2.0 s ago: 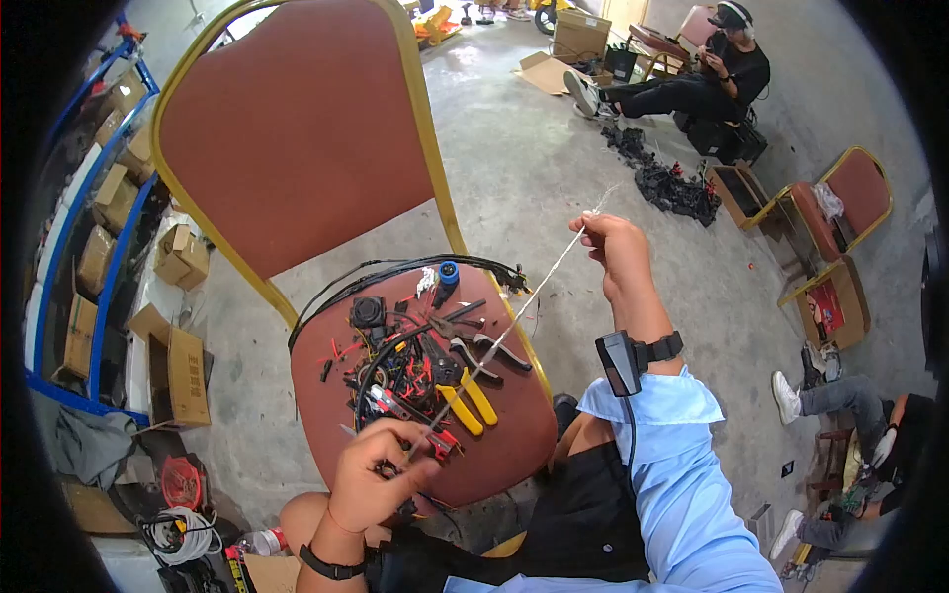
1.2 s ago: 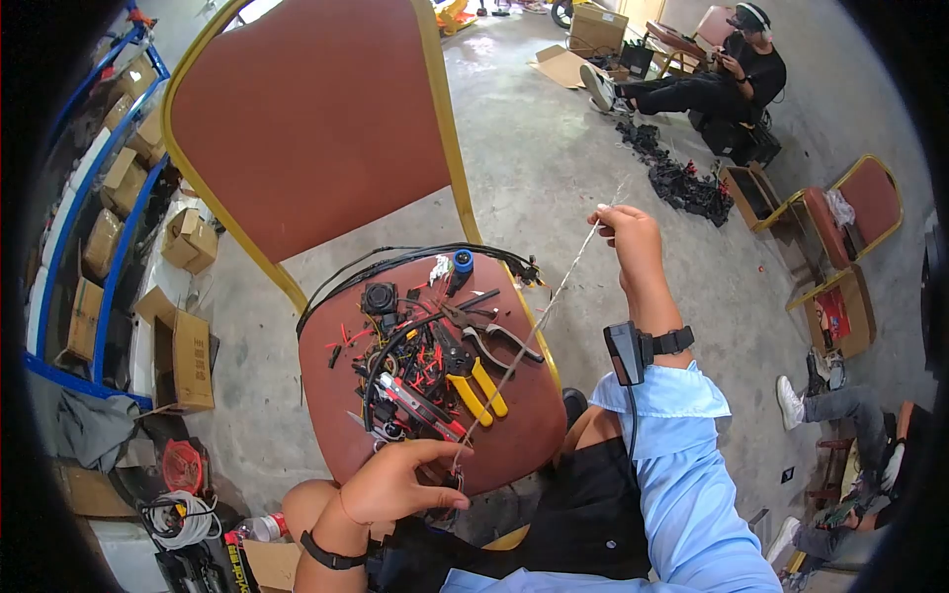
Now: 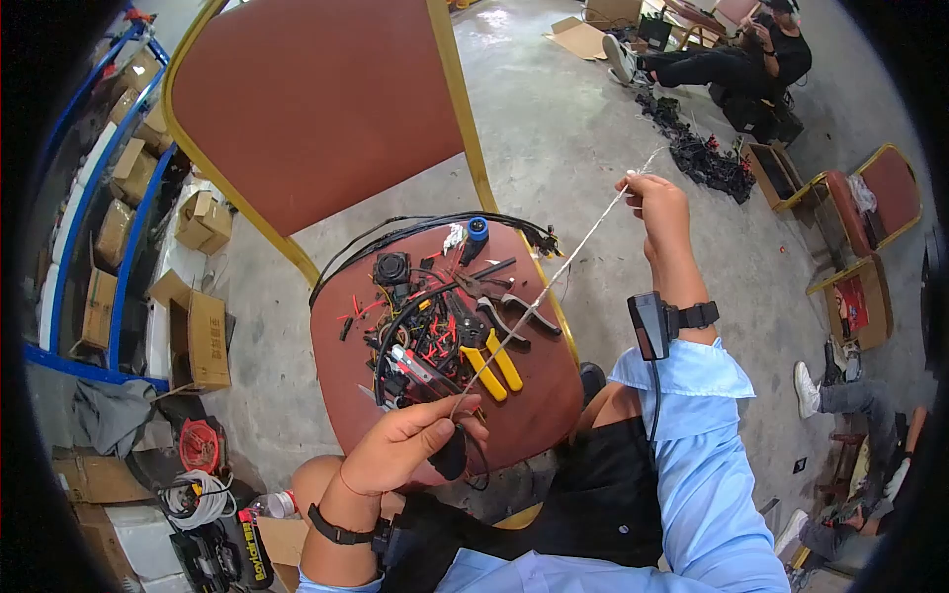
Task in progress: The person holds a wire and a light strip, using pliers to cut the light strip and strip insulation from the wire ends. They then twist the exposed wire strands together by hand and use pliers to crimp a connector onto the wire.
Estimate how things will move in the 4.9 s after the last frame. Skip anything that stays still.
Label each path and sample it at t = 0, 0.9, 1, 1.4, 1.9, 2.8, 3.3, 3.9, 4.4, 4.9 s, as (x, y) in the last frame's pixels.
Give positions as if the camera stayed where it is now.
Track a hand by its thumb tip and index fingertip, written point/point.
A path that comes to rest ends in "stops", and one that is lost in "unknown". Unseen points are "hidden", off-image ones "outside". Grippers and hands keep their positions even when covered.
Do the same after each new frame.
left hand: (456, 427)/(478, 401) (459, 438)/(466, 392) (466, 437)/(466, 392) (459, 419)/(448, 398) (423, 423)/(456, 425) (467, 445)/(478, 428) (443, 420)/(461, 410) (467, 433)/(465, 426) (451, 428)/(469, 417) (462, 438)/(442, 429)

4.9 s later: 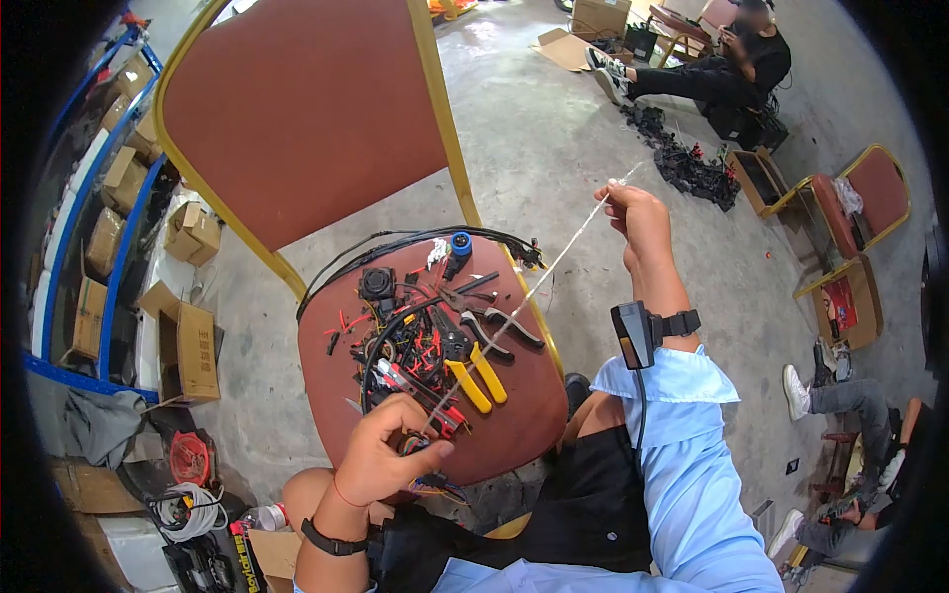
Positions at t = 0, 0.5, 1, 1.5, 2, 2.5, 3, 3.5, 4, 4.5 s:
twisted silvery wire with black connector: (515, 316) (524, 304) (534, 312) (530, 314) (531, 310) (522, 310) (523, 315) (527, 316) (519, 310) (530, 320)
left hand: (447, 450)/(427, 441) (431, 432)/(452, 414) (455, 456)/(460, 415) (460, 447)/(471, 432) (458, 456)/(461, 439) (457, 438)/(460, 423) (439, 453)/(458, 442) (458, 459)/(462, 456) (428, 427)/(461, 426) (460, 475)/(459, 445)

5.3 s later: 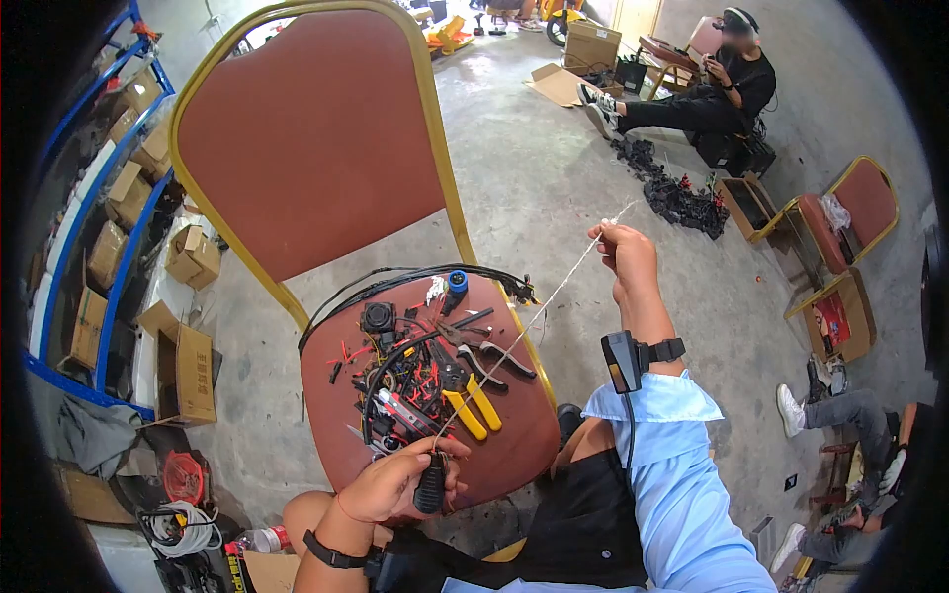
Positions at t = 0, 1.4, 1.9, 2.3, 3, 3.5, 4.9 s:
left hand: (435, 457)/(462, 449) (447, 476)/(468, 436) (455, 456)/(438, 448) (429, 444)/(451, 430) (445, 462)/(440, 447) (393, 427)/(437, 421) (446, 485)/(459, 453)

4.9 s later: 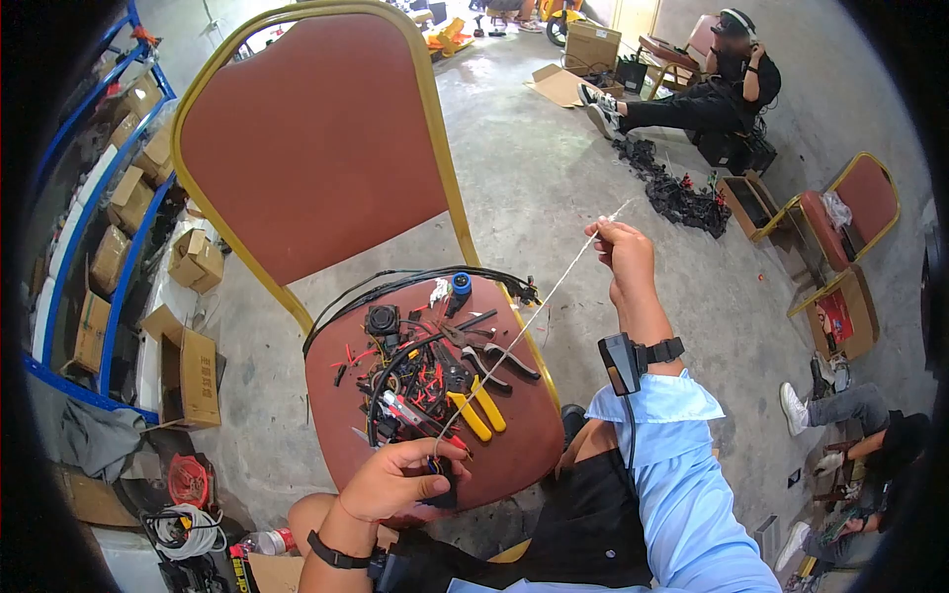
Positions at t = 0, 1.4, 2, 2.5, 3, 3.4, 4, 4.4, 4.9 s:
twisted silvery wire with black connector: (513, 344) (516, 344) (507, 356) (518, 359) (532, 363) (521, 356) (526, 361) (529, 372) (459, 400)
left hand: (451, 486)/(464, 454) (452, 470)/(451, 442) (436, 457)/(434, 442) (446, 461)/(442, 435) (443, 465)/(446, 447) (433, 458)/(423, 455) (435, 467)/(421, 461) (467, 502)/(457, 481) (405, 479)/(399, 439)
right hand: (602, 221)/(591, 229) (607, 219)/(597, 228) (590, 255)/(588, 262) (599, 257)/(599, 265) (612, 247)/(608, 259) (609, 244)/(604, 255) (622, 237)/(614, 248) (615, 212)/(601, 218) (538, 266)/(524, 273)

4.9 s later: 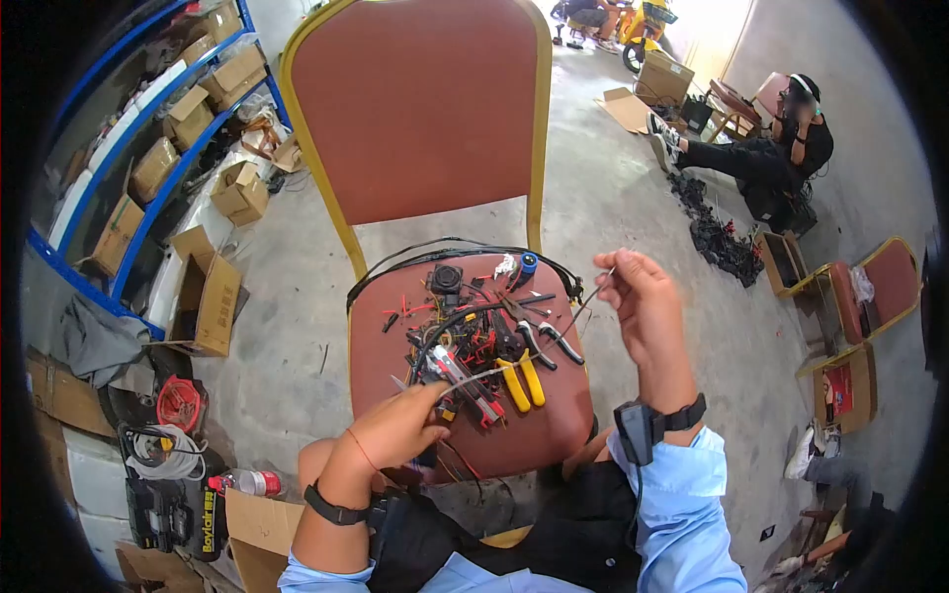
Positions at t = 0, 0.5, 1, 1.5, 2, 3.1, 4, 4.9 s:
twisted silvery wire with black connector: (525, 359) (478, 332) (456, 353) (474, 397) (487, 401) (475, 405) (456, 409) (467, 407)
pliers with black and gray handles: (534, 326) (534, 326) (534, 326) (534, 326) (528, 323) (549, 355) (497, 388) (499, 388)
left hand: (444, 431)/(447, 390) (500, 406)/(480, 341) (470, 398)/(469, 359) (443, 364)/(461, 366) (444, 361)/(456, 356) (413, 352)/(419, 347) (440, 363)/(435, 361) (461, 381)/(459, 375)
right hand: (623, 253)/(608, 257) (529, 338)/(511, 343) (492, 335)/(476, 346) (572, 285)/(560, 277) (525, 347)/(553, 329) (546, 349)/(532, 356) (507, 410)/(490, 376) (501, 406)/(486, 372)

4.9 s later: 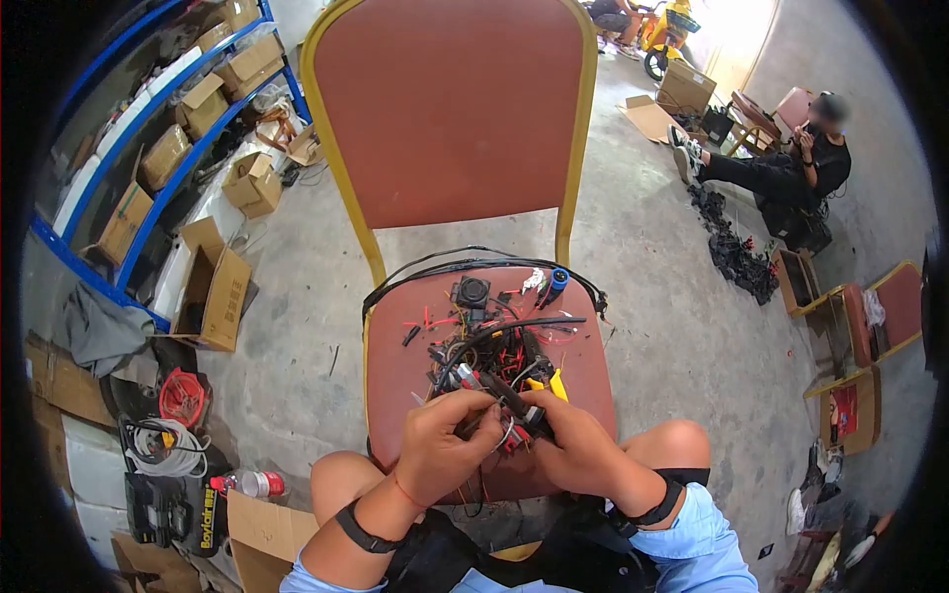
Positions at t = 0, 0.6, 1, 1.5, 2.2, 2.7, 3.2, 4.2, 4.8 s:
twisted silvery wire with black connector: (501, 439) (501, 438) (503, 433) (506, 432) (507, 435) (507, 446) (497, 478) (492, 462) (514, 407)
pliers with black and gray handles: (528, 414) (524, 413) (525, 415) (529, 421) (524, 421) (521, 432) (516, 471) (513, 435) (527, 347)
left hand: (496, 412)/(494, 406) (497, 413)/(495, 409) (497, 420)/(494, 412) (503, 432)/(499, 424) (500, 424)/(494, 423) (498, 436)/(490, 436) (499, 465)/(497, 458) (493, 398)/(490, 401) (503, 350)/(497, 351)
right hand: (534, 437)/(520, 401) (533, 437)/(519, 402) (515, 444)/(513, 416) (512, 442)/(513, 420) (506, 448)/(501, 423) (506, 459)/(504, 432) (501, 479)/(507, 458) (506, 408)/(530, 404) (514, 354)/(529, 356)

